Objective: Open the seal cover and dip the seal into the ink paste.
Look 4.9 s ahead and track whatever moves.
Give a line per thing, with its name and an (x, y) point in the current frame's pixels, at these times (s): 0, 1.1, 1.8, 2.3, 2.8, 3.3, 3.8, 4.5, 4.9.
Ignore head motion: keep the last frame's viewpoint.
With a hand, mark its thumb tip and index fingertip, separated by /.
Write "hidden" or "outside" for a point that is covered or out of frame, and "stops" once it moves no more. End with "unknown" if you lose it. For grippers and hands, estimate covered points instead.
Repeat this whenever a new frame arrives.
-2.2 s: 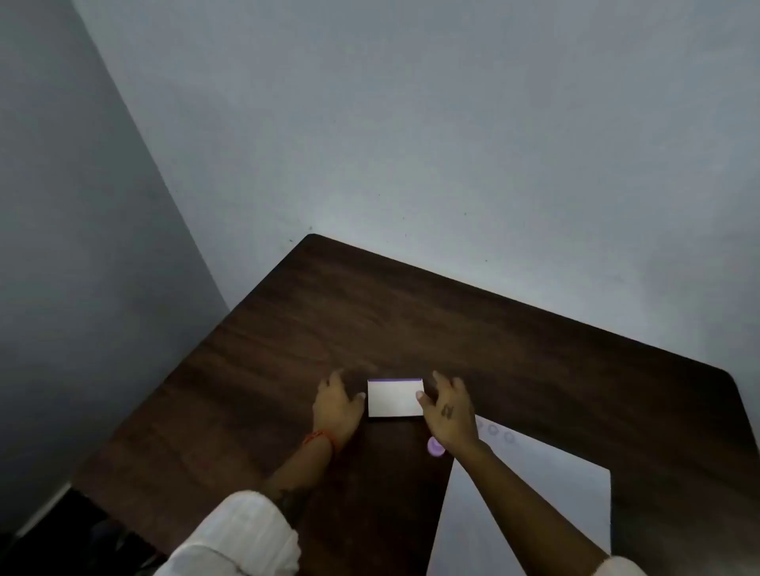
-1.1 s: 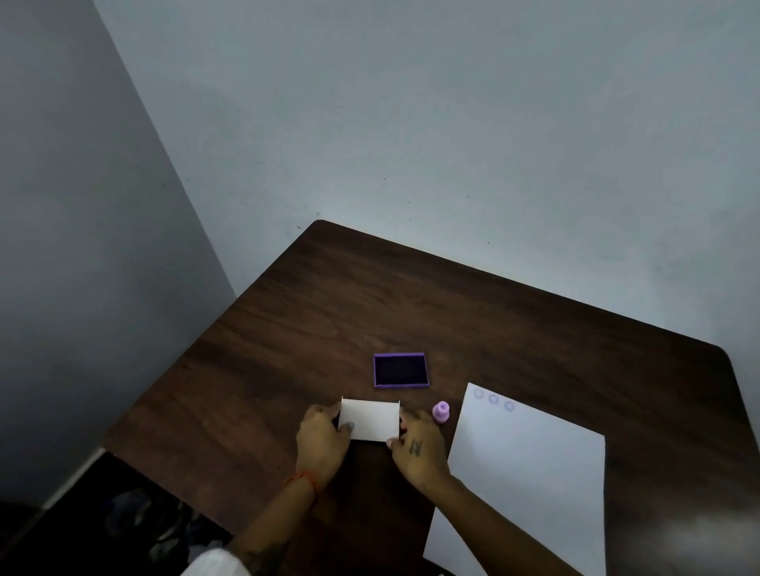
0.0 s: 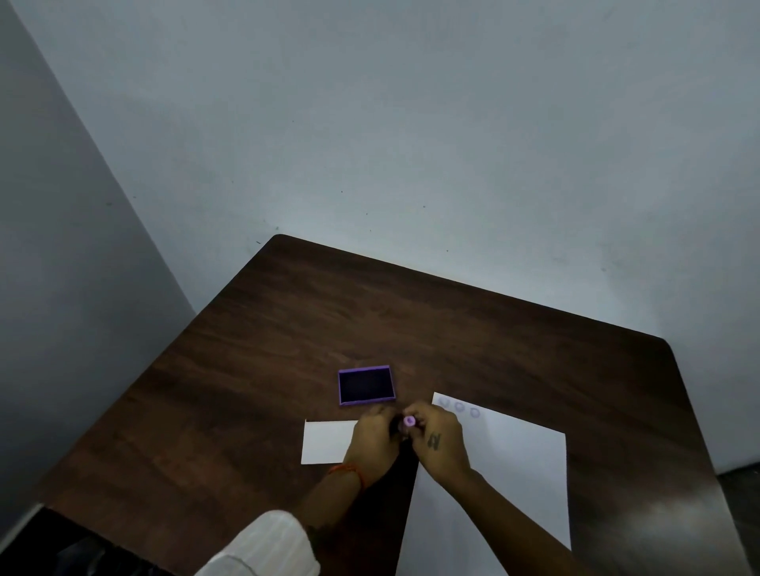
small pink seal stamp: (410, 420) (429, 394) (419, 372) (391, 369) (350, 387) (350, 388) (348, 381) (356, 388) (353, 385)
left hand: (406, 424)/(407, 416) (409, 428)/(413, 420) (356, 392)/(349, 358) (353, 408)/(348, 358) stops
right hand: (400, 419)/(400, 421) (434, 403)/(427, 395) (433, 391)/(419, 373) (397, 379)/(391, 365) (358, 393)/(345, 375) (357, 386)/(350, 381) (353, 381)/(343, 368) (360, 389)/(354, 374) (358, 382)/(352, 378)

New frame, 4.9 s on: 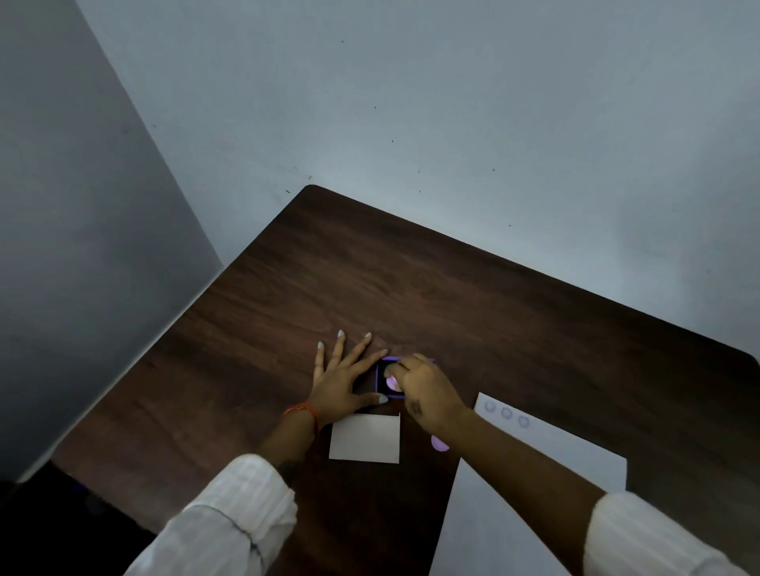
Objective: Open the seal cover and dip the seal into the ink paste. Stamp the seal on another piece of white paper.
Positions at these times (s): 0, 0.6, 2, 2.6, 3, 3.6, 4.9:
small pink seal stamp: (393, 382) (402, 379) (405, 374) (412, 387) (410, 389) (487, 384) (551, 428)
left hand: (393, 403)/(385, 344) (388, 398)/(386, 344) (389, 399)/(386, 345) (393, 407)/(387, 346) (388, 401)/(386, 347) (396, 402)/(384, 340) (491, 450)/(491, 387)
right hand: (396, 376)/(389, 368) (406, 373)/(395, 360) (411, 377)/(400, 351) (412, 386)/(404, 370) (412, 385)/(401, 365) (486, 391)/(480, 374) (546, 430)/(547, 424)

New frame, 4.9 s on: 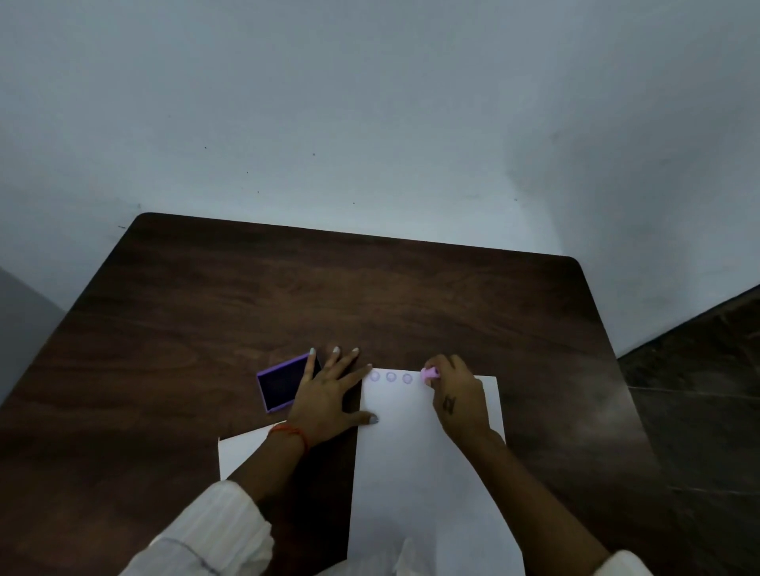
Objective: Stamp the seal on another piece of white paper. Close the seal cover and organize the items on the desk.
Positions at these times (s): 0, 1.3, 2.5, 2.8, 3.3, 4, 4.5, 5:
small pink seal stamp: (430, 374) (420, 381) (441, 426) (434, 434) (375, 440) (358, 457) (356, 452) (347, 457)
round pink seal cap: (334, 425) (334, 425) (334, 425) (338, 428) (350, 434) (341, 458) (338, 455) (334, 457)
left hand: (377, 415)/(372, 358) (377, 412)/(371, 358) (341, 449)/(331, 400) (338, 439)/(334, 424) (349, 440)/(349, 424) (351, 460)/(348, 446) (345, 465)/(343, 441) (340, 465)/(340, 441)
right hand: (426, 378)/(427, 372) (427, 408)/(424, 386) (439, 431)/(432, 423) (436, 436)/(424, 429) (365, 431)/(371, 426) (341, 452)/(346, 441) (348, 454)/(349, 432) (346, 449)/(346, 445)

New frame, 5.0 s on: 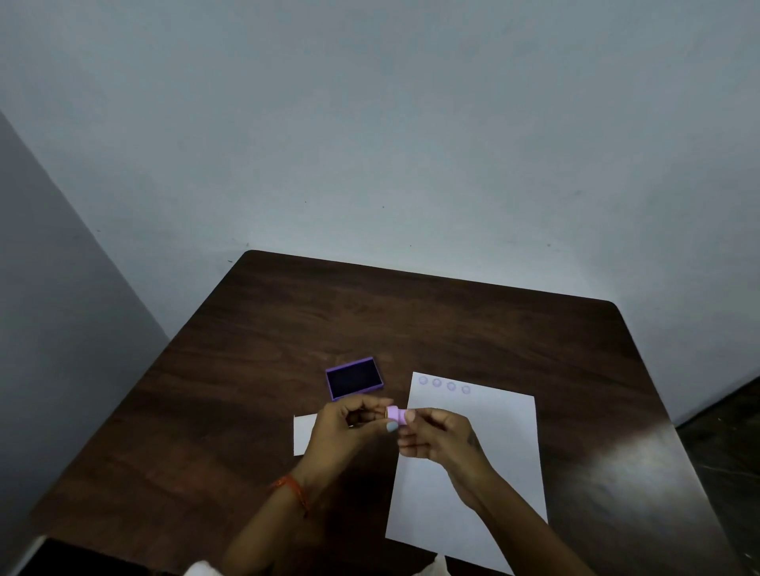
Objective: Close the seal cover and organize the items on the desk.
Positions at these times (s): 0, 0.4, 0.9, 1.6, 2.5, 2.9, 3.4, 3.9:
white paper ink pad cover: (306, 433) (306, 433) (306, 433) (331, 433) (330, 401) (357, 379) (357, 392) (358, 398)
small pink seal stamp: (401, 417) (397, 411) (393, 411) (384, 397) (381, 401) (380, 403) hidden hidden
left hand: (395, 421)/(397, 403) (387, 417)/(387, 399) (386, 414)/(383, 397) (352, 406)/(344, 382) (318, 398)/(289, 383) (347, 376)/(322, 365) (351, 388)/(330, 376) (341, 392)/(329, 379)
right hand: (400, 412)/(400, 410) (395, 411)/(395, 406) (377, 413)/(382, 407) (375, 392)/(385, 388) (346, 399)/(352, 374) (368, 369)/(377, 355) (367, 380)/(377, 363) (370, 383)/(377, 371)

